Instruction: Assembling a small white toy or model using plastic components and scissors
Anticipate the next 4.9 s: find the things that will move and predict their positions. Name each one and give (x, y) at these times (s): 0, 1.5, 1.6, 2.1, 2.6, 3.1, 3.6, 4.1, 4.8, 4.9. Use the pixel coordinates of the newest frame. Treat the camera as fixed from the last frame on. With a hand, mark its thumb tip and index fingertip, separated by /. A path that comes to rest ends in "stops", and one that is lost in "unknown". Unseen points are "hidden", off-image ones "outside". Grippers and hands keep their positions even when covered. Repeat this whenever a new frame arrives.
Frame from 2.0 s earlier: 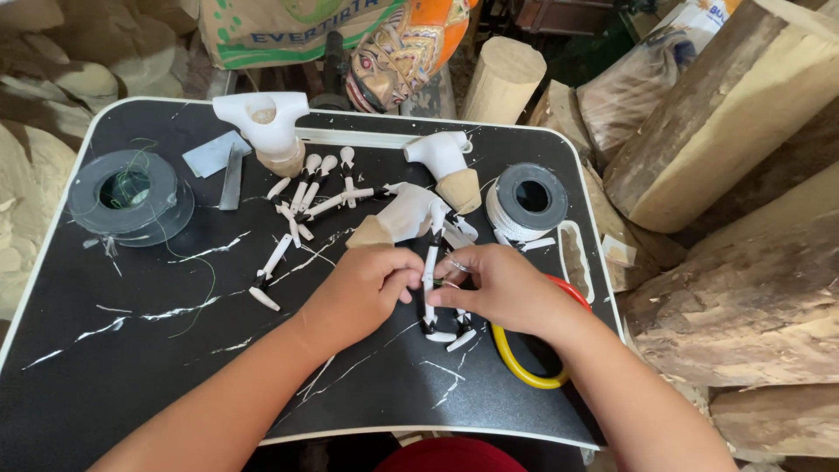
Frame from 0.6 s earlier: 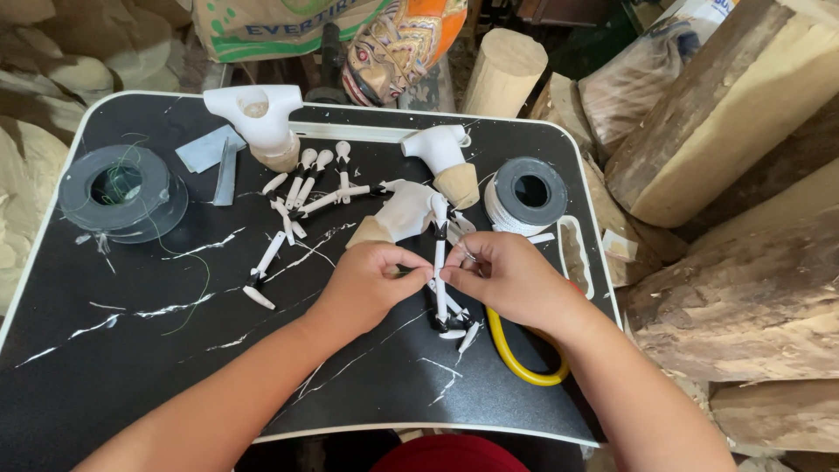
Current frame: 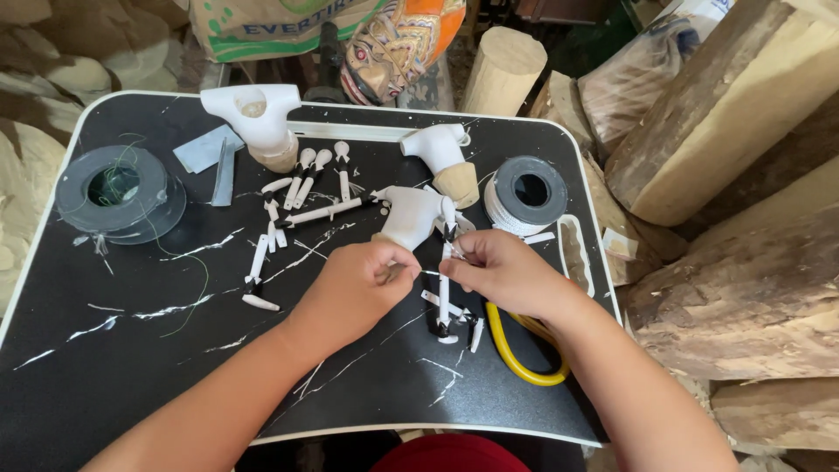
white puppet arm with black cuff: (444, 296) (436, 292) (436, 292) (426, 290) (435, 284) (432, 283) (430, 280) (428, 306) stops
left hand: (412, 274)/(415, 275) (424, 282)/(419, 286) (423, 282)/(422, 286) (418, 267)/(417, 272) (423, 270)/(415, 271) (421, 272)/(410, 283) (415, 271)/(410, 279) (416, 283)/(404, 291) stops
right hand: (444, 271)/(451, 282) (448, 263)/(452, 245) (441, 270)/(454, 244) (456, 225)/(464, 244) (438, 298)/(421, 274) (434, 289)/(438, 278) (440, 276)/(433, 260) (449, 296)/(437, 281) stops

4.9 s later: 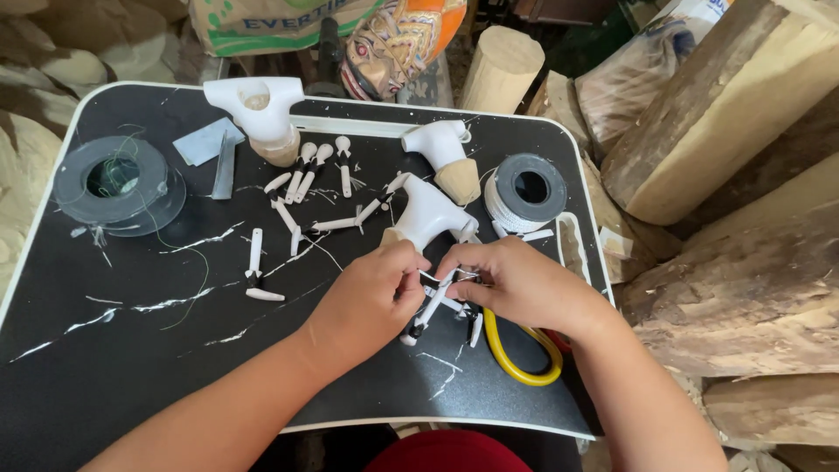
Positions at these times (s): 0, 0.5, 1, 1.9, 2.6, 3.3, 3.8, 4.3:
white puppet arm with black cuff: (431, 304) (429, 308) (421, 313) (434, 319) (449, 325) (428, 312) (428, 310) (421, 327)
left hand: (415, 272)/(409, 281) (412, 271)/(411, 280) (412, 271)/(412, 279) (411, 288)/(419, 280) (431, 299)/(424, 304) (426, 281)/(418, 288) (434, 275)/(443, 268) (444, 310)/(448, 252)
right hand: (447, 291)/(439, 281) (446, 284)/(436, 281) (440, 296)/(433, 291) (453, 303)/(457, 279) (468, 299)/(475, 305) (452, 295)/(464, 302) (448, 292)/(456, 295) (450, 297)/(455, 301)

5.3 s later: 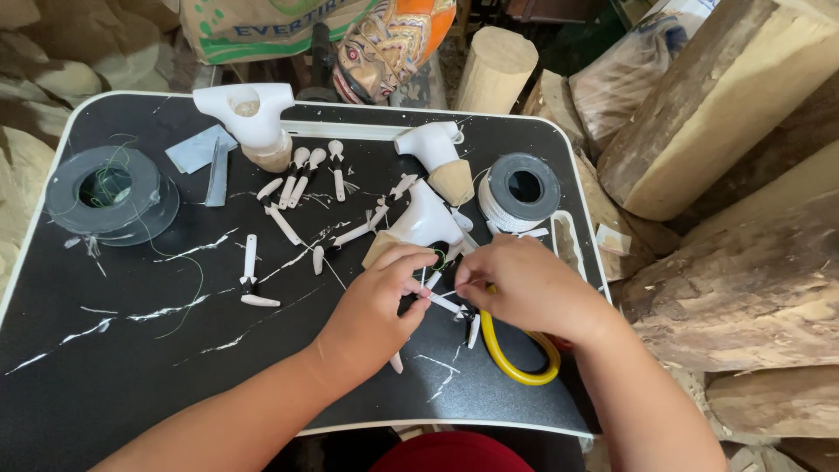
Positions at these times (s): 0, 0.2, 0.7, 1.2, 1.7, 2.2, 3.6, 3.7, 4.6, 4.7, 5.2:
left hand: (422, 298)/(437, 259) (423, 299)/(436, 258) (423, 300)/(438, 261) (424, 299)/(435, 272) stops
right hand: (458, 292)/(460, 293) (474, 281)/(478, 278) (458, 264)/(439, 247) (446, 255)/(437, 242) (457, 265)/(459, 270) (465, 245)/(467, 249) (476, 244)/(463, 204) (460, 271)/(452, 260) (448, 250)/(449, 251) (450, 253)/(453, 254) (443, 250)/(446, 255)

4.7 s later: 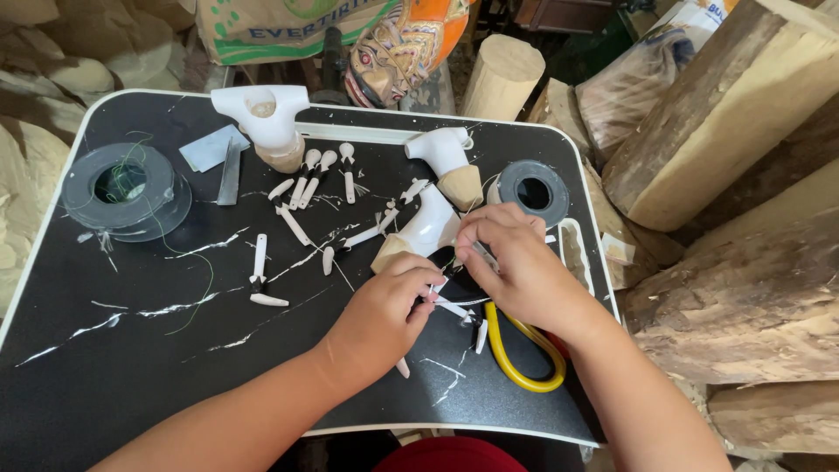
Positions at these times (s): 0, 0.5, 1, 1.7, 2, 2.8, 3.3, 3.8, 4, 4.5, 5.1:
white puppet torso with wooden base: (426, 226) (426, 227) (425, 227) (430, 228) (428, 229) (431, 230) (429, 216) (428, 214) (429, 216) (426, 217) (424, 207)
white puppet arm with black cuff: (412, 323) (412, 323) (412, 323) (412, 320) (411, 320) (425, 321) (442, 306) (430, 312) (428, 316) (427, 313) (427, 281)
thin green threading wire: (451, 264) (449, 264) (450, 263) hidden hidden (495, 177) stops
left hand: (430, 299)/(441, 279) (432, 298)/(441, 280) (430, 299)/(441, 281) (426, 299)/(441, 286) (431, 297)/(440, 281) (433, 284)/(445, 281) (429, 279)/(431, 250) (427, 285)/(427, 256) (424, 287)/(432, 261) (422, 280)/(433, 260) (425, 281)/(426, 253)
right hand: (460, 257)/(463, 257) (453, 253)/(456, 258) (455, 248)/(459, 254) (644, 183)/(643, 192) (513, 218)/(512, 213) (462, 307)/(471, 306) (455, 295)/(456, 284) (447, 289)/(439, 292) (443, 294)/(436, 294) (444, 288)/(446, 284) (436, 284)/(443, 281)

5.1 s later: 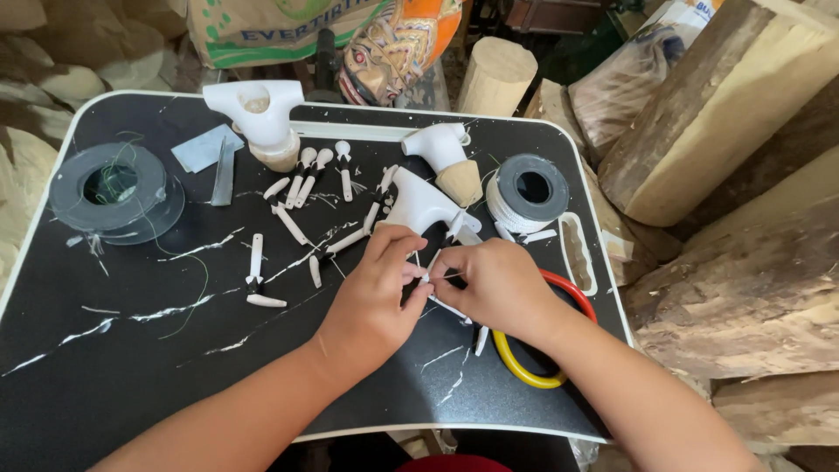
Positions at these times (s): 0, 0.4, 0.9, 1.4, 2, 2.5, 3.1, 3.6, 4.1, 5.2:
white puppet arm with black cuff: (425, 281) (419, 278) (425, 275) (428, 273) (428, 299) (432, 279) (431, 287) (433, 290) (421, 308) (433, 315)
left hand: (422, 281)/(423, 252) (415, 283)/(420, 253) (415, 279)/(423, 241) (423, 279)/(419, 240) (425, 268)/(415, 241) (432, 286)/(412, 246) (432, 305)/(422, 258) (432, 300)/(422, 266) (408, 269)/(408, 262) (419, 278)/(394, 265)
right hand: (434, 284)/(441, 281) (431, 287)/(438, 279) (445, 279)/(438, 250) (441, 273)/(432, 260) (430, 263)/(428, 256) (430, 270)/(431, 266) (438, 287)/(440, 286) (431, 280)/(434, 278) (434, 279)/(437, 271) (440, 303)/(443, 300)

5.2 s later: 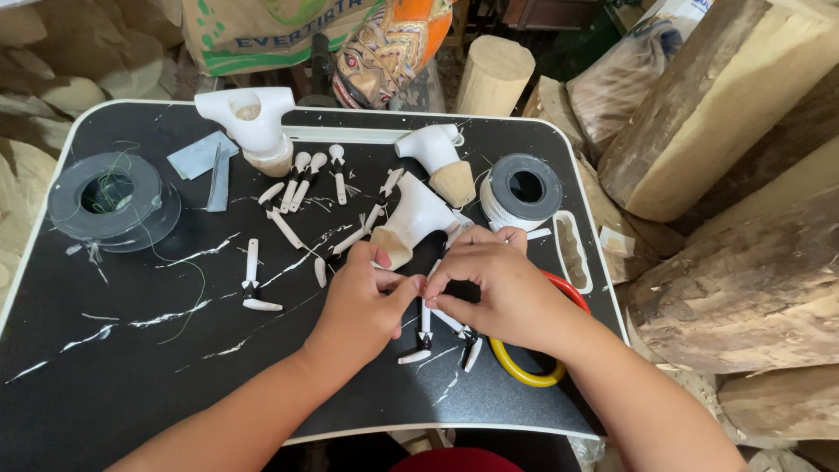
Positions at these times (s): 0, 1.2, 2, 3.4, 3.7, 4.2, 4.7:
left hand: (413, 281)/(388, 269) (405, 285)/(396, 271) (408, 285)/(397, 272) (402, 277)/(404, 280) (406, 276)/(404, 281) (408, 272)/(404, 281) (396, 271)/(395, 280)
right hand: (433, 306)/(435, 303) (417, 275)/(421, 273) (416, 273)/(413, 275) (423, 277)/(425, 280) stops

